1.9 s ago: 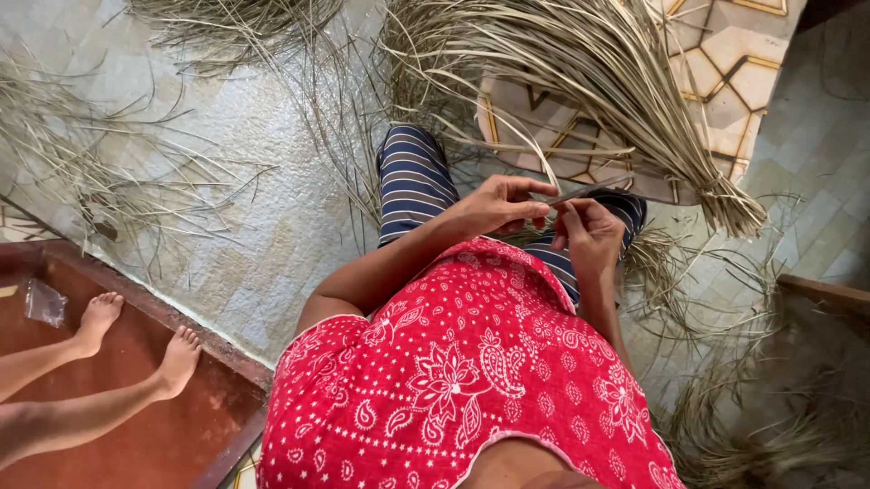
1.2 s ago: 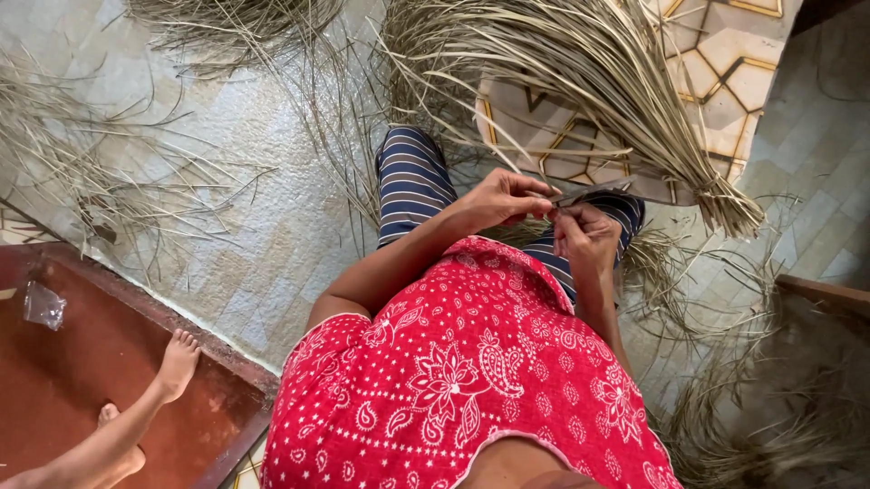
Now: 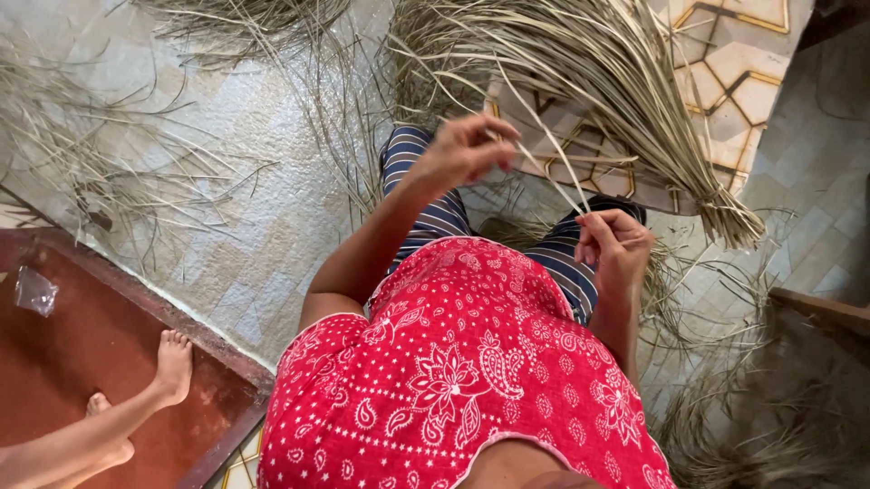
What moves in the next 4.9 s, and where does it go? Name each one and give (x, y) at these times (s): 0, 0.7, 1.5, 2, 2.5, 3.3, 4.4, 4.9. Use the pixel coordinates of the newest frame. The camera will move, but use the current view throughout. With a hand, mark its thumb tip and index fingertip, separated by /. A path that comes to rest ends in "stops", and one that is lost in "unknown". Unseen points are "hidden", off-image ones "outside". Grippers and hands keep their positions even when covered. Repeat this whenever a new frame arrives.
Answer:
dark-bladed knife: (489, 125) (586, 204) (509, 101) (586, 216) (556, 166) (475, 90) (510, 102) (417, 55)
long thin dried leaf strip: (551, 143) (546, 165) (539, 189) (550, 175) (558, 199) (544, 161) (538, 186) (597, 167)
left hand: (511, 151)/(517, 133) (552, 214)/(566, 198) (496, 120)/(495, 108) (552, 229)/(571, 210) (543, 181)/(550, 162) (473, 98)/(477, 111) (493, 117)/(496, 107) (434, 75)/(415, 54)
right hand: (591, 215)/(584, 218) (571, 216)/(569, 224) (587, 270)/(582, 277) (578, 225)/(571, 228) (573, 235)/(566, 240) (583, 235)/(578, 236) (589, 254)/(583, 258) (622, 230)/(615, 232)

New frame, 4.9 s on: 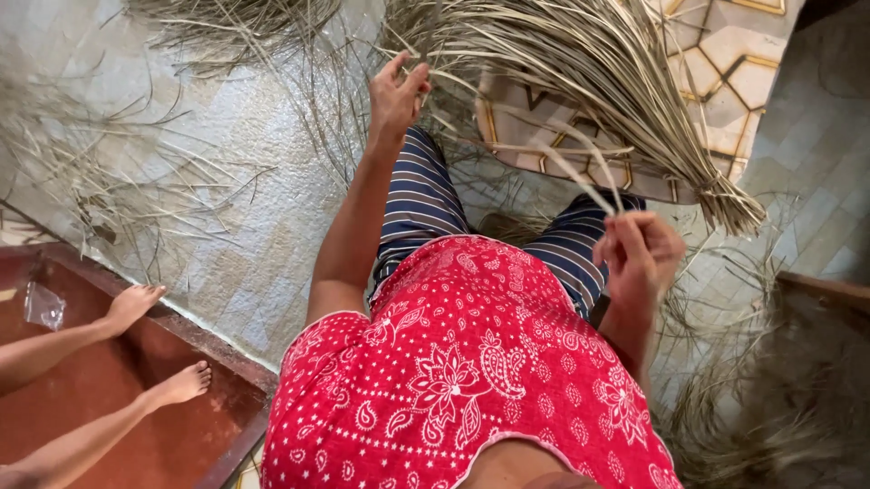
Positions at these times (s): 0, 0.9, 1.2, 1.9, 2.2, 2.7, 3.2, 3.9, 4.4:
dark-bladed knife: (406, 52) (553, 186) (546, 151) (555, 169) (558, 177) (559, 186) (409, 25) (554, 172) (518, 134)
long thin dried leaf strip: (591, 156) (539, 145) (539, 164) (575, 142) (522, 159) (516, 167) (527, 154) (510, 146) (524, 166)
left hand: (424, 70)/(405, 50) (547, 191)/(548, 201) (524, 162)/(529, 173) (448, 106)/(445, 123) (535, 180)/(517, 205) (539, 192)/(536, 207) (399, 30)/(420, 34) (536, 177)/(522, 201) (508, 133)/(506, 148)
right hand: (620, 220)/(612, 222) (558, 199)/(553, 203) (567, 210)/(562, 214) (597, 209)/(591, 213) (557, 191)/(548, 200) (548, 205)/(547, 214) (617, 235)/(613, 240) (549, 187)/(547, 195) (571, 212)/(568, 217)

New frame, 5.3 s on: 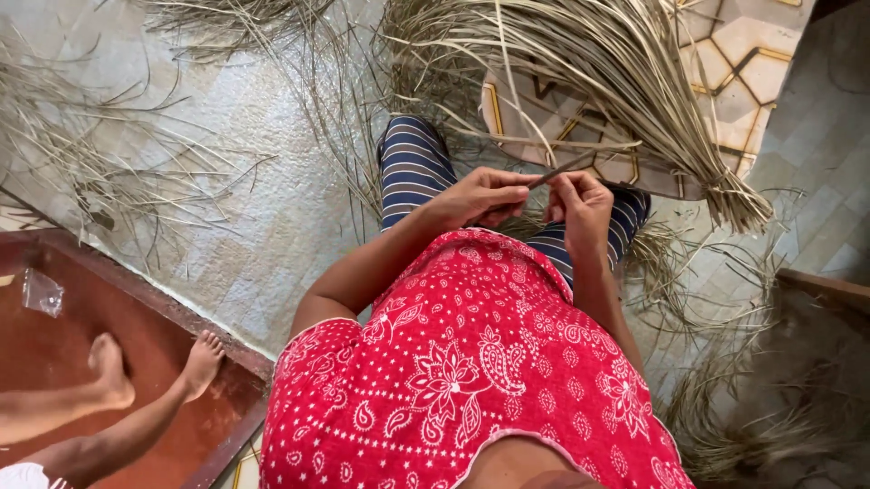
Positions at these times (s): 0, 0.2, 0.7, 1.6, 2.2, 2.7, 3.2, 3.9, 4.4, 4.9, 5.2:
dark-bladed knife: (549, 175) (549, 178) (498, 116) (557, 183) (442, 80) (392, 59) (477, 136) (457, 138) (427, 156) (467, 152) (469, 153)
long thin dried leaf strip: (536, 133) (529, 140) (528, 153) (520, 159) (520, 168) (544, 150) (493, 139) (480, 139) (521, 133) (528, 131) (528, 135)
left hand: (522, 191)/(541, 173) (524, 192)/(540, 172) (494, 134)/(496, 119) (535, 198)/(544, 184) (438, 91)/(441, 83) (427, 84)/(424, 94) (508, 163)/(508, 167) (483, 170)/(485, 172) (452, 189)/(460, 192) (484, 181)/(484, 189) (484, 185)/(486, 191)
right hand: (560, 176)/(553, 181) (554, 181)/(549, 186) (561, 197)/(555, 202) (550, 197)/(545, 207) (598, 250)/(594, 252) (571, 210)/(566, 212) (508, 200)/(504, 207) (489, 143)/(478, 143) (678, 24)/(667, 30) (505, 153)/(496, 144) (513, 157)/(505, 146)

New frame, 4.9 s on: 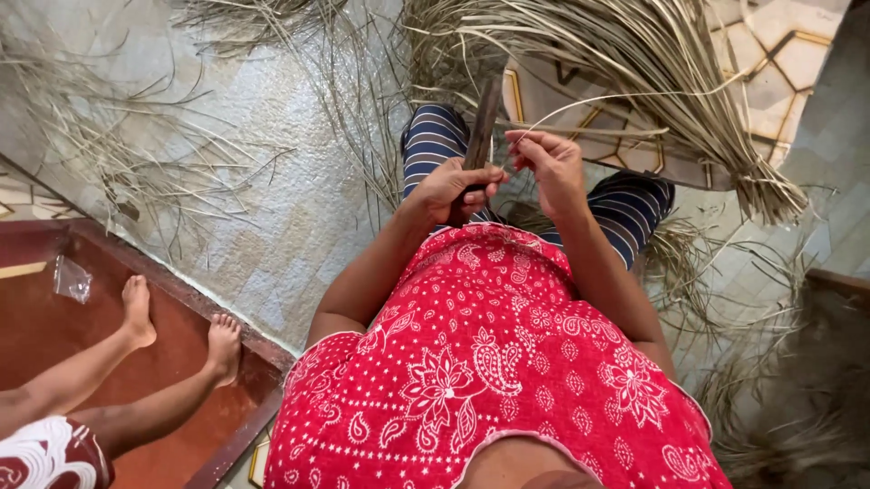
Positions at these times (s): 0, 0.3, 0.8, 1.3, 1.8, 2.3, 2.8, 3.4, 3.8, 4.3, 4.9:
dark-bladed knife: (480, 141) (483, 142) (480, 143) (492, 137) (506, 147) (508, 158) (491, 154) stops
long thin dried leaf strip: (544, 120) (544, 124) (537, 128) (535, 131) (547, 136) (568, 126) (547, 130) (551, 133) (555, 131) (557, 132) (562, 138)
left hand: (498, 172)/(497, 179) (497, 175)/(499, 181) (495, 177)/(500, 182) (511, 173)/(512, 177) (525, 186)/(523, 188) (524, 203)/(526, 209) (510, 185)/(515, 189) stops
right hand: (520, 143)/(511, 133) (528, 146)/(519, 136) (526, 145)/(519, 143) (535, 136)/(526, 136) (555, 124)/(545, 121) (596, 90)/(595, 88) (550, 134)/(539, 130) (554, 134)/(548, 131) (559, 130)/(551, 129) (562, 128)/(558, 127) (571, 133)/(565, 133)

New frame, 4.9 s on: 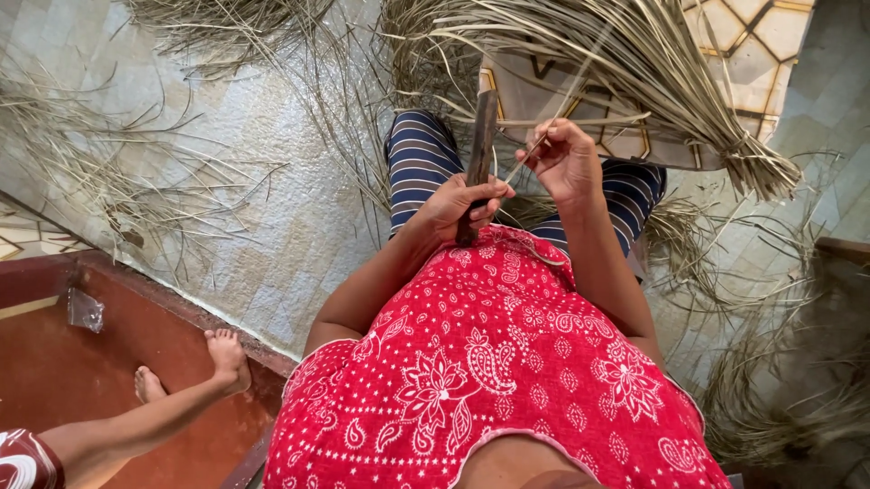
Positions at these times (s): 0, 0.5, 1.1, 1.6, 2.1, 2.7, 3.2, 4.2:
dark-bladed knife: (480, 156) (485, 155) (494, 154) (504, 166) (498, 215) (449, 172) (495, 125) (554, 131)
long thin dried leaf strip: (544, 133) (539, 131) (544, 124) (553, 117) (579, 114) (498, 166) (532, 103) (574, 132)
left hand: (500, 186)/(507, 190) (507, 189)/(513, 192) (515, 190)/(514, 194) (519, 208)/(517, 215) (505, 252)/(511, 252) (485, 196)/(482, 215) (529, 146)/(531, 151) (587, 161)/(583, 167)
right hand: (553, 127)/(547, 128) (547, 125)/(542, 122) (554, 109)/(553, 106) (571, 77)/(567, 75) (623, 31)/(623, 29) outside (527, 175)/(528, 159) (585, 185)/(577, 185)

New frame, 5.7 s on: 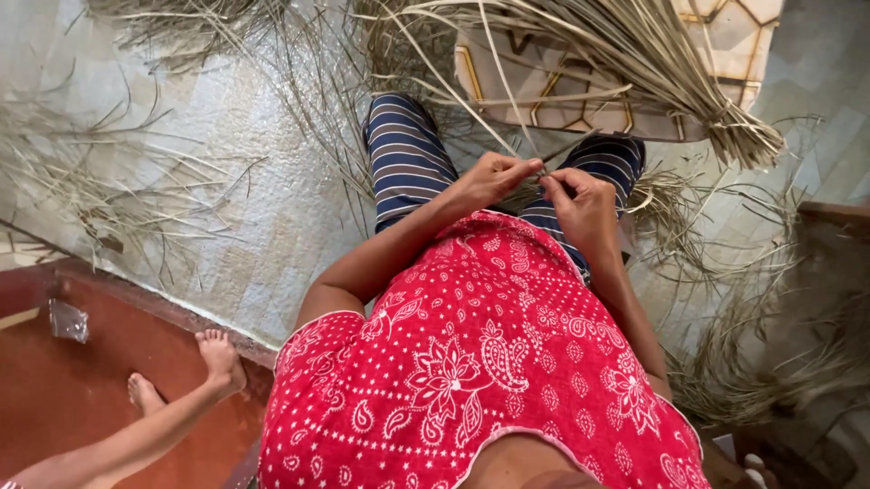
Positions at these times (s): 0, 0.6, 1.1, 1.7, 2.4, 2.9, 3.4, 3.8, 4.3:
dark-bladed knife: (544, 160) (485, 84) (516, 127) (547, 170) (482, 104) (412, 44) (441, 148) hidden hidden
long thin dried leaf strip: (519, 122) (545, 130) (557, 129) (511, 135) (502, 154) (488, 155) (508, 143) (485, 144) (475, 138)
left hand: (538, 161)/(513, 190) (477, 81)/(488, 102) (378, 18)/(363, 74) (524, 185)/(534, 171) (471, 123)/(469, 110) (414, 66)/(409, 50) (430, 163)/(433, 154) (481, 167)/(468, 164) (488, 148)/(476, 171)
right hand: (545, 180)/(541, 186) (586, 205)/(587, 201) (612, 208)/(607, 207) (538, 193)/(533, 194) (535, 204)/(531, 210) (568, 262)/(563, 263) (525, 166)/(527, 183) (503, 179)/(504, 191) (516, 189)/(517, 204)

